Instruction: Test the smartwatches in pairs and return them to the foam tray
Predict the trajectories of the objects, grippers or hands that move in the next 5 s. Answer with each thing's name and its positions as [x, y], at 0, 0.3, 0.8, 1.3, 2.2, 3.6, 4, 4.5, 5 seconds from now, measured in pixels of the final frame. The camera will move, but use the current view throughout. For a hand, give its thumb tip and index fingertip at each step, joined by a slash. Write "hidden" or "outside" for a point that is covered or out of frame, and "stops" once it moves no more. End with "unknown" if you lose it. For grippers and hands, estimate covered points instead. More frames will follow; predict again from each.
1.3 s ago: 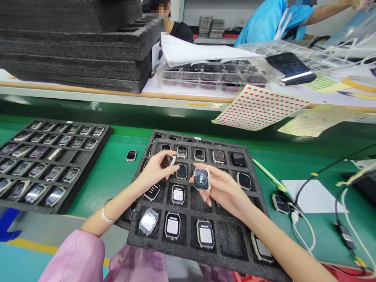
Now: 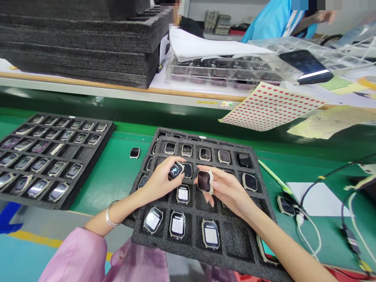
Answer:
left hand: [181, 174]/[186, 162] [180, 174]/[185, 166] [179, 176]/[182, 170] [179, 175]/[181, 169] [179, 173]/[180, 168] [184, 177]/[181, 165] [178, 176]/[176, 167] [178, 178]/[179, 170] [178, 178]/[178, 170]

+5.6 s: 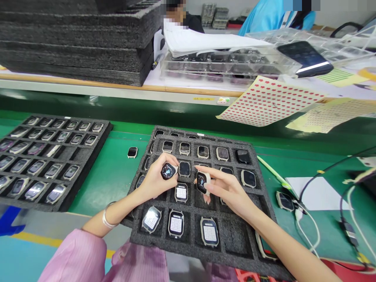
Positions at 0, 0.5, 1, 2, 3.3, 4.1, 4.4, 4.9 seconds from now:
silver square smartwatch: [168, 171] [167, 170] [166, 169] [177, 172] [172, 171] stops
left hand: [174, 175]/[174, 167] [175, 174]/[173, 167] [173, 172]/[172, 166] [177, 177]/[183, 162] [177, 176]/[183, 164] [178, 176]/[183, 162] [178, 174]/[181, 159] [178, 174]/[180, 160]

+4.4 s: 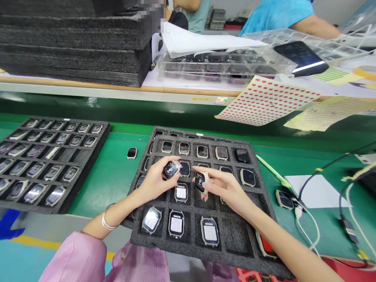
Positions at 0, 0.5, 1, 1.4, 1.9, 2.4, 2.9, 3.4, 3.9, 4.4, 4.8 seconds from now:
left hand: [177, 174]/[180, 159] [177, 174]/[179, 160] [177, 174]/[180, 159] [177, 174]/[179, 159] [177, 173]/[177, 158] [178, 173]/[178, 160] [177, 176]/[181, 160] [178, 175]/[178, 163] [175, 176]/[178, 167] [176, 177]/[175, 170] [177, 177]/[175, 170]
right hand: [202, 184]/[193, 167] [202, 184]/[194, 168] [202, 184]/[193, 168] [202, 184]/[193, 168] [203, 184]/[193, 167] [205, 174]/[195, 164] [204, 176]/[195, 161] [201, 182]/[191, 166] [200, 186]/[191, 169] stops

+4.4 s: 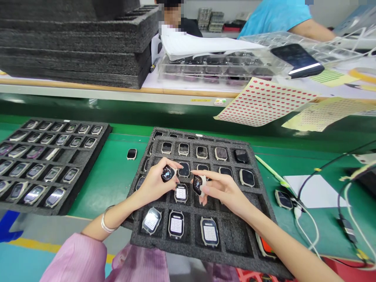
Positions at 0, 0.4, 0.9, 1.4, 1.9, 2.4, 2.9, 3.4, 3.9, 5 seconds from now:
silver square smartwatch: [199, 185] [199, 186] [200, 187] [199, 187] [199, 187] [199, 187] [199, 181] [201, 180] [201, 182] [202, 194]
silver square smartwatch: [167, 173] [167, 173] [167, 173] [167, 173] [166, 173] [166, 173] [170, 171] [174, 173] [175, 173] [171, 169]
left hand: [176, 178]/[175, 171] [177, 178]/[175, 171] [177, 178]/[174, 170] [177, 178]/[175, 170] [176, 177]/[173, 170] [176, 177]/[173, 170] [179, 173]/[177, 157] [178, 183]/[183, 163] [177, 176]/[183, 164] [180, 177]/[178, 161]
right hand: [200, 187]/[191, 172] [201, 187]/[191, 172] [200, 186]/[191, 171] [201, 187]/[191, 172] [199, 189]/[189, 173] [200, 187]/[190, 172] [201, 181]/[191, 165] [202, 181]/[193, 163] [198, 187]/[192, 166] [202, 202]/[194, 183]

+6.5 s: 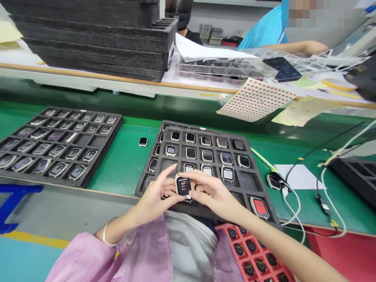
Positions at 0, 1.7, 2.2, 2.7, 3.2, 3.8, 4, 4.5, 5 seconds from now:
silver square smartwatch: [183, 186] [171, 171] stops
silver square smartwatch: [190, 153] [190, 153] [190, 153] [190, 153] [198, 146] [198, 147] [200, 147] [199, 148] [198, 149]
silver square smartwatch: [207, 155] [207, 155] [207, 155] [207, 155] [207, 157] [222, 139] [217, 142] [225, 143] [221, 146]
left hand: [184, 198]/[178, 165] [170, 176]/[174, 163] [175, 169]/[172, 161] [197, 153]/[193, 153] [211, 141]/[202, 145] [206, 147]/[208, 138] [208, 148]/[208, 133] [208, 149]/[209, 136] [207, 149]/[210, 140]

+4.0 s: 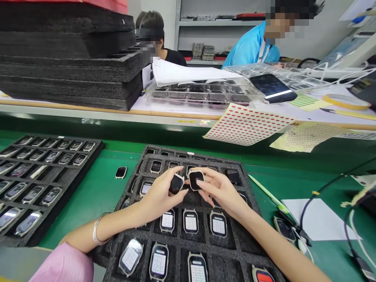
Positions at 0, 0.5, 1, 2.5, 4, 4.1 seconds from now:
silver square smartwatch: [176, 184] [174, 187] [173, 188] [175, 192] [175, 185] [175, 185]
silver square smartwatch: [196, 180] [203, 186] [198, 188] [196, 194] [197, 188] [198, 188]
left hand: [183, 189]/[184, 168] [183, 192]/[185, 172] [181, 192]/[185, 178] [184, 198]/[189, 187] [177, 187]/[182, 172] [178, 188]/[183, 172]
right hand: [197, 179]/[192, 170] [209, 183]/[197, 171] [203, 187]/[194, 177] [202, 193]/[192, 183] [199, 189]/[190, 172] [199, 189]/[190, 171]

